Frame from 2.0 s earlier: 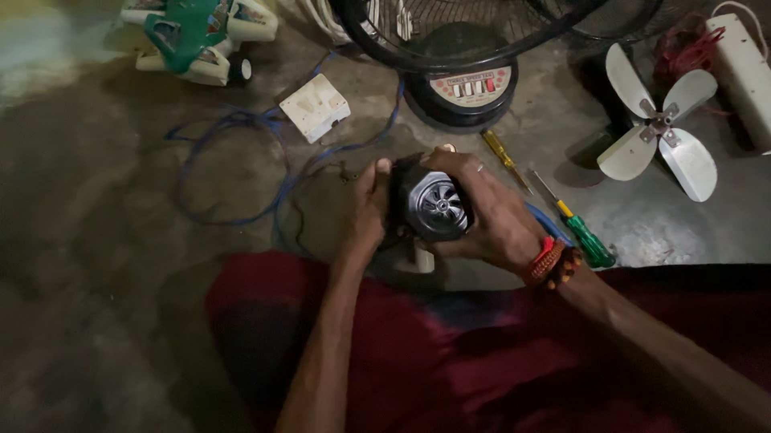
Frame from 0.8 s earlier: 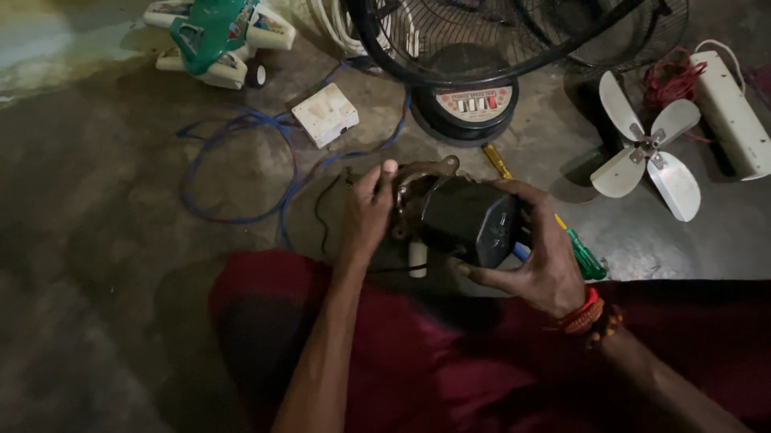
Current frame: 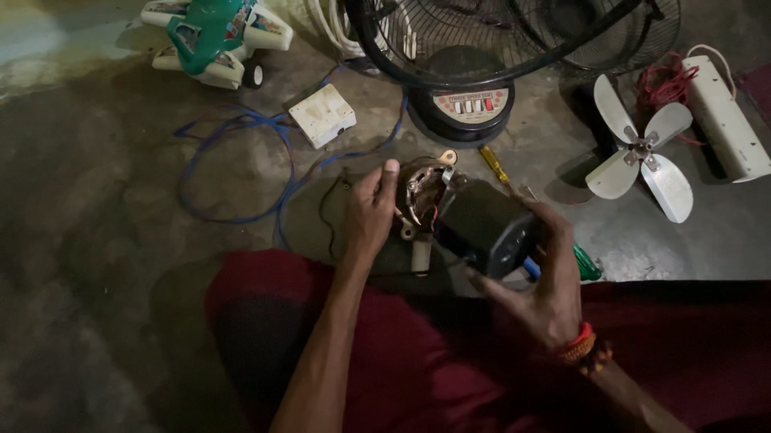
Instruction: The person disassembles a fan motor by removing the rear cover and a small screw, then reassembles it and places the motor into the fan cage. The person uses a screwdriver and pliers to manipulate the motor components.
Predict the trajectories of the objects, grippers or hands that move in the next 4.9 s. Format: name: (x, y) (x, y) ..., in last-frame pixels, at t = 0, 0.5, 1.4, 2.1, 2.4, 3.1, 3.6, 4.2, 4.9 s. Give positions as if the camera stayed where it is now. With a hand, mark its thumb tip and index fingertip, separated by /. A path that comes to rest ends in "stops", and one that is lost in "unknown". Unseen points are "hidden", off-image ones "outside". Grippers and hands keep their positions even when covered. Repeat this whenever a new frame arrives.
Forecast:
black plastic motor cover: (487, 229) (450, 208) (441, 192) (429, 203) (426, 202) (417, 185) (419, 186) (429, 184) (437, 176)
metal fan motor: (424, 196) (415, 211) (405, 206) (406, 203) (402, 202) (393, 199) (397, 192) (405, 179) (406, 174)
left hand: (391, 164)/(402, 176) (395, 162)/(403, 170) (384, 162)/(390, 190) (382, 174)/(402, 158) (423, 187)/(407, 157) (399, 159)/(403, 145) (411, 168)/(396, 146) (420, 161)/(401, 149) (429, 183)/(408, 146)
right hand: (470, 275)/(534, 198) (443, 253)/(483, 163) (427, 237)/(453, 144) (411, 251)/(429, 160) (409, 247)/(426, 156) (400, 233)/(412, 140) (404, 233)/(419, 143) (412, 231)/(432, 139) (430, 218)/(441, 138)

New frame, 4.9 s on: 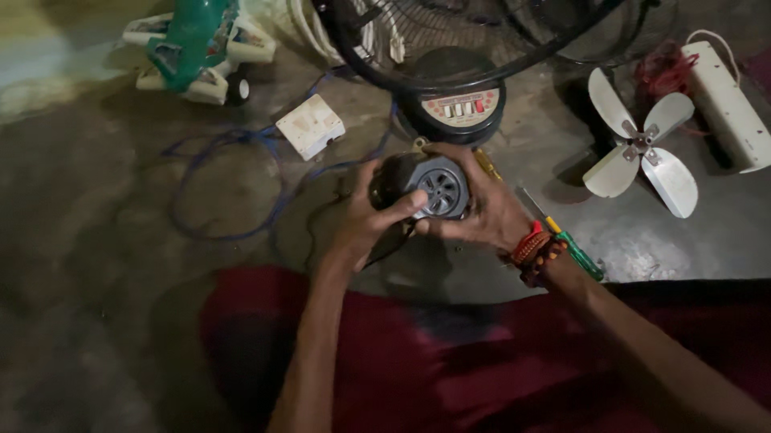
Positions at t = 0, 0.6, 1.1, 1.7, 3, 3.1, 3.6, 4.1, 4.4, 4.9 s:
black plastic motor cover: (428, 186) (432, 182) (429, 185) (425, 190) (401, 196) (404, 192) (409, 197) (405, 195) (413, 206) (420, 209)
metal fan motor: (398, 186) (398, 184) (393, 184) (396, 194) (395, 226) (397, 227) (396, 226) (394, 227) (384, 205) (389, 209)
left hand: (420, 195)/(399, 158) (414, 191)/(394, 161) (409, 191)/(389, 161) (376, 174)/(406, 178) (345, 169)/(402, 175) (344, 179)/(388, 174) (389, 178)/(385, 163) (382, 172)/(386, 167) (355, 174)/(386, 167) (378, 170)/(391, 171)
right hand: (423, 229)/(430, 149) (418, 226)/(435, 146) (418, 230)/(439, 140) (405, 229)/(439, 150) (411, 212)/(420, 158) (413, 210)/(424, 159) (421, 226)/(429, 167) (413, 224)/(434, 170) (399, 255)/(435, 160) (399, 250)/(433, 168)

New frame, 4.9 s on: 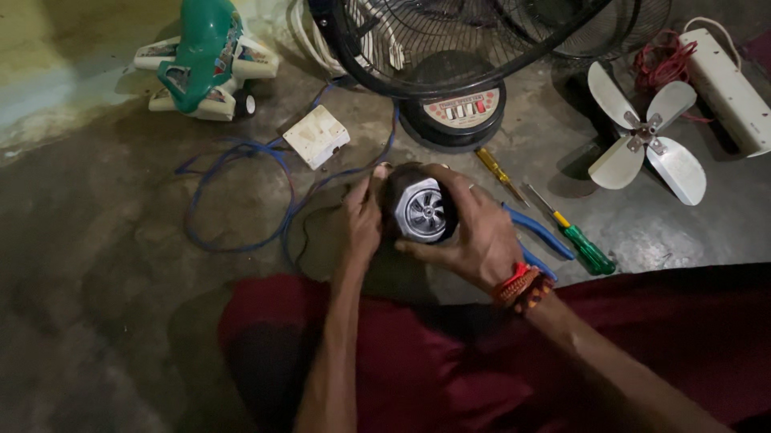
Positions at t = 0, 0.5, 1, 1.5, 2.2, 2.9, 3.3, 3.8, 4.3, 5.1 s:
black plastic motor cover: (420, 208) (420, 207) (424, 206) (427, 206) (430, 209) (432, 209) (445, 202) (405, 220) stops
metal fan motor: (392, 210) (392, 213) (396, 211) (397, 210) (396, 211) (398, 204) (401, 219) (374, 233) (373, 227) (370, 222)
left hand: (378, 173)/(391, 173) (379, 171)/(394, 172) (385, 170)/(389, 173) (384, 171)/(392, 178) (379, 179)/(389, 179) (374, 182)/(389, 175) (342, 191)/(389, 184) (352, 196)/(396, 190) (358, 209)/(394, 193) (350, 200)/(383, 187)
right hand: (403, 250)/(430, 167) (409, 251)/(433, 167) (412, 248)/(440, 166) (413, 249)/(442, 170) (420, 252)/(443, 166) (428, 256)/(453, 171) (443, 257)/(456, 161) (391, 270)/(416, 171) (389, 264)/(428, 177) (384, 260)/(436, 183)

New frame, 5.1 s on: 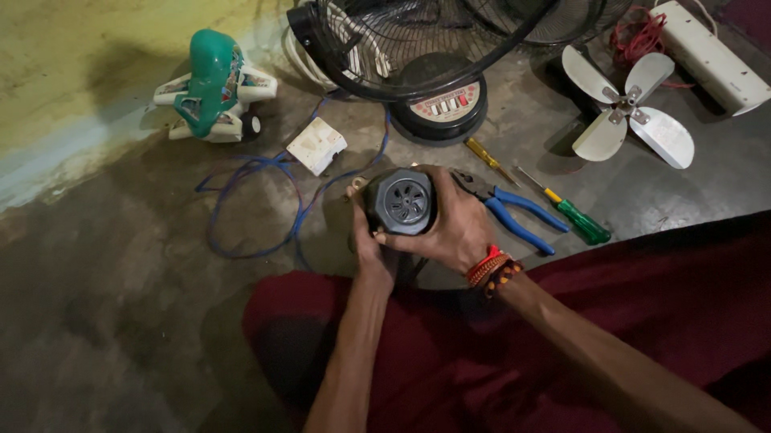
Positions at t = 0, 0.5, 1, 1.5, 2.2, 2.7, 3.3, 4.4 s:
metal fan motor: (371, 212) (371, 202) (369, 198) (370, 190) (366, 188) stops
right hand: (383, 240)/(423, 167) (381, 240)/(425, 174) (378, 238)/(433, 177) (376, 232)/(436, 178) (367, 231)/(435, 182) (363, 229)/(434, 188) (356, 222)/(432, 190) (374, 254)/(402, 173)

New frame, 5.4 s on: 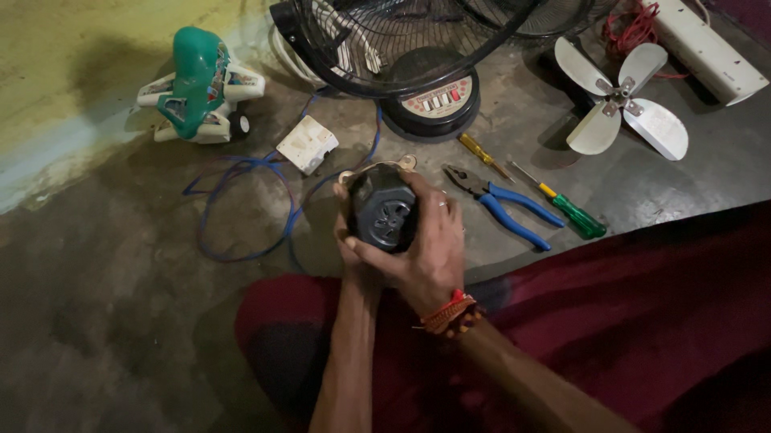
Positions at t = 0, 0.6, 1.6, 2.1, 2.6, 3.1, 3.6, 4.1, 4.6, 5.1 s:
black plastic motor cover: (384, 212) (389, 211) (398, 205) (400, 204) (403, 204) (404, 204) (406, 205) (403, 208) stops
metal fan motor: (357, 184) (364, 193) (365, 207) (367, 206) (369, 206) (368, 206) (368, 206) (367, 202) stops
left hand: (332, 188)/(384, 173) (340, 194)/(379, 181) (344, 192)/(381, 179) (343, 190)/(387, 180) (343, 189)/(385, 180) (347, 191)/(387, 183) (346, 194)/(386, 187) stops
right hand: (353, 245)/(408, 174) (382, 259)/(393, 168) (375, 245)/(415, 170) (378, 243)/(417, 172) (382, 244)/(421, 173) (381, 241)/(421, 172) (380, 242)/(421, 174) (384, 250)/(421, 172) stops

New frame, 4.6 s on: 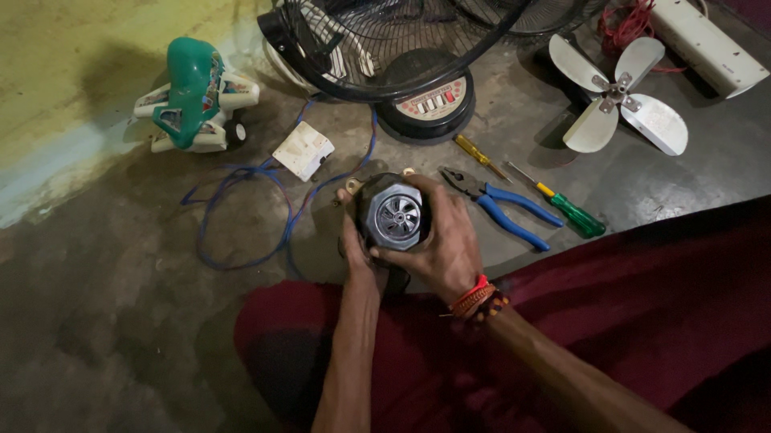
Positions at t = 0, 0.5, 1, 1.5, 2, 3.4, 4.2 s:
black plastic motor cover: (394, 213) (394, 214) (396, 213) (403, 214) (431, 210) (399, 207) (390, 208)
metal fan motor: (360, 200) (360, 200) (360, 200) (361, 201) (376, 206) (363, 207) (356, 206)
left hand: (338, 193)/(378, 187) (339, 194)/(377, 189) (341, 197)/(371, 186) (337, 191)/(371, 178) (338, 194)/(361, 190) (338, 193)/(375, 188) (336, 195)/(369, 184)
right hand: (377, 258)/(410, 175) (378, 257)/(410, 177) (383, 255)/(412, 176) (385, 256)/(423, 177) (426, 249)/(469, 189) (383, 247)/(427, 161) (380, 250)/(416, 166)

